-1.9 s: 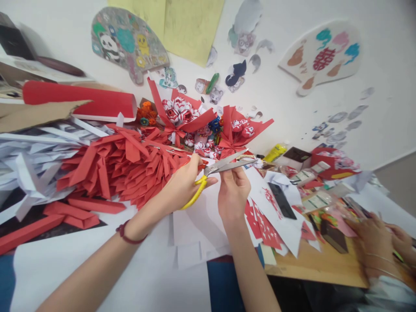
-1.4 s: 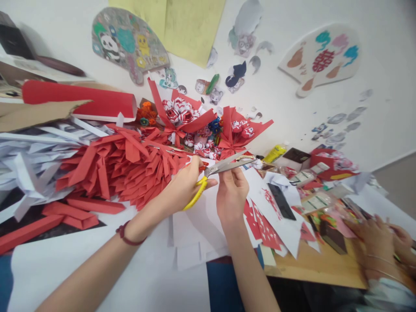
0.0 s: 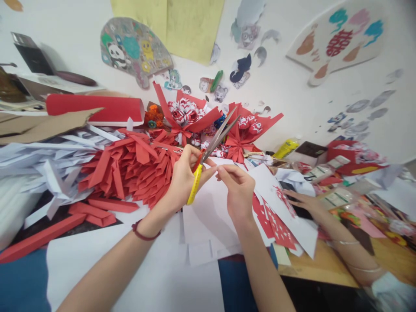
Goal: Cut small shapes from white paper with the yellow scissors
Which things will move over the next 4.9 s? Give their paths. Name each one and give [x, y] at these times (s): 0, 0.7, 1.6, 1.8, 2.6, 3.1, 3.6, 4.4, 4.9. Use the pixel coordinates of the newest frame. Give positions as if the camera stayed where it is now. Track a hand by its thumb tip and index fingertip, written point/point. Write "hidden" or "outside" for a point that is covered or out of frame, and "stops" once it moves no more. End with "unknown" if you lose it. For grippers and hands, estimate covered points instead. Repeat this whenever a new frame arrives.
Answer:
small white paper cutout: [218, 166] [220, 165] [218, 169] [220, 168] [219, 167] [220, 169] [259, 201] [283, 226] [285, 219]
right hand: [221, 168]/[220, 169] [224, 166]/[222, 164] [221, 171]/[221, 171] [222, 170]/[221, 171] [221, 170]/[220, 170] [222, 171]/[221, 171] [260, 202]/[258, 203] [284, 226]/[282, 229] [287, 222]/[283, 223]

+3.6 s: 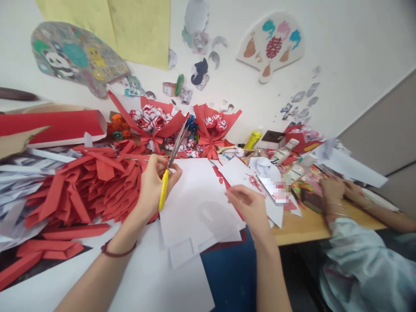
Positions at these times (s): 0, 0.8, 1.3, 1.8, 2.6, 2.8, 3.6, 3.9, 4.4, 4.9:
yellow-handled scissors: [170, 164] [173, 167] [175, 169] [176, 170] [179, 172] [180, 172] [180, 176] [180, 173] [183, 178] [183, 177]
small white paper cutout: [226, 192] [254, 208] [256, 202] [255, 201] [256, 205] hidden hidden hidden hidden hidden
right hand: [226, 193]/[226, 194] [254, 208]/[254, 211] [257, 204]/[256, 206] [257, 205]/[254, 206] [257, 205]/[256, 206] [251, 216]/[252, 219] [219, 232]/[225, 251] [219, 231]/[227, 251] [221, 232]/[225, 251] [221, 234]/[223, 252]

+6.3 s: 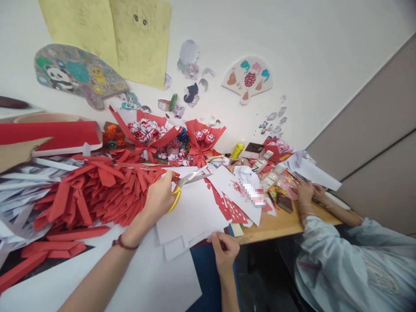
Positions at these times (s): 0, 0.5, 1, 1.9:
yellow-handled scissors: [180, 184] [187, 186] [186, 188] [189, 191]
left hand: [175, 188]/[176, 179] [179, 187]/[180, 182] [180, 187]/[180, 183] [185, 191]/[182, 186]

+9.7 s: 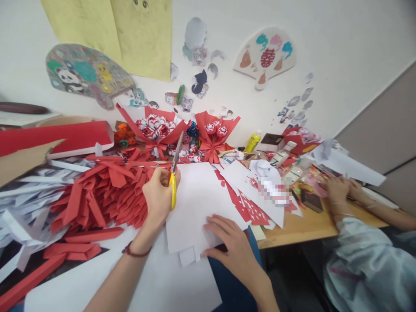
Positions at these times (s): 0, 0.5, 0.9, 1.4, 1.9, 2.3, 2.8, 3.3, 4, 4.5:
yellow-handled scissors: [174, 169] [170, 177] [154, 228] [163, 219] [171, 204] [160, 258] [187, 255] [196, 230] [209, 232] [209, 232]
white paper sheet with notched edge: [200, 205] [205, 203] [210, 204] [212, 208] [215, 207] [212, 206] [213, 203] [215, 204] [210, 209] [214, 198]
left hand: [178, 174]/[172, 177] [160, 183]/[148, 187] [146, 223]/[131, 229] [153, 213]/[142, 216] [157, 201]/[151, 203] [148, 249]/[134, 265] [172, 252]/[163, 258] [185, 225]/[178, 222] [177, 202]/[174, 200] unknown
right hand: [204, 253]/[205, 226] [216, 248]/[211, 239] [236, 237]/[230, 237] [231, 249]/[226, 247] [237, 254]/[236, 252] [239, 248]/[239, 247] [237, 249]/[237, 248] [234, 251]/[233, 249] [232, 256]/[224, 249] [242, 236]/[234, 227]

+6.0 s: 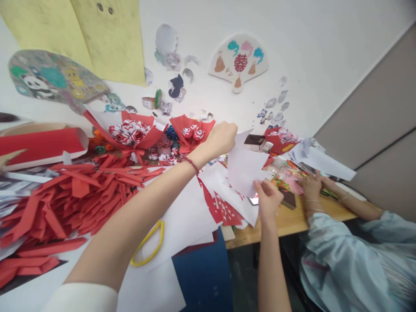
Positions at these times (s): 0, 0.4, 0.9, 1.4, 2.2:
white paper sheet with notched edge: [246, 166] [245, 168] [195, 179] [204, 174] [240, 176]
left hand: [229, 136]/[233, 135] [221, 141]/[227, 139] [165, 167]/[168, 162] [172, 163]/[175, 160] [224, 144]/[227, 141]
right hand: [255, 183]/[257, 180] [253, 188]/[256, 187] [223, 220]/[213, 217] [229, 218]/[223, 215] [240, 186]/[242, 185]

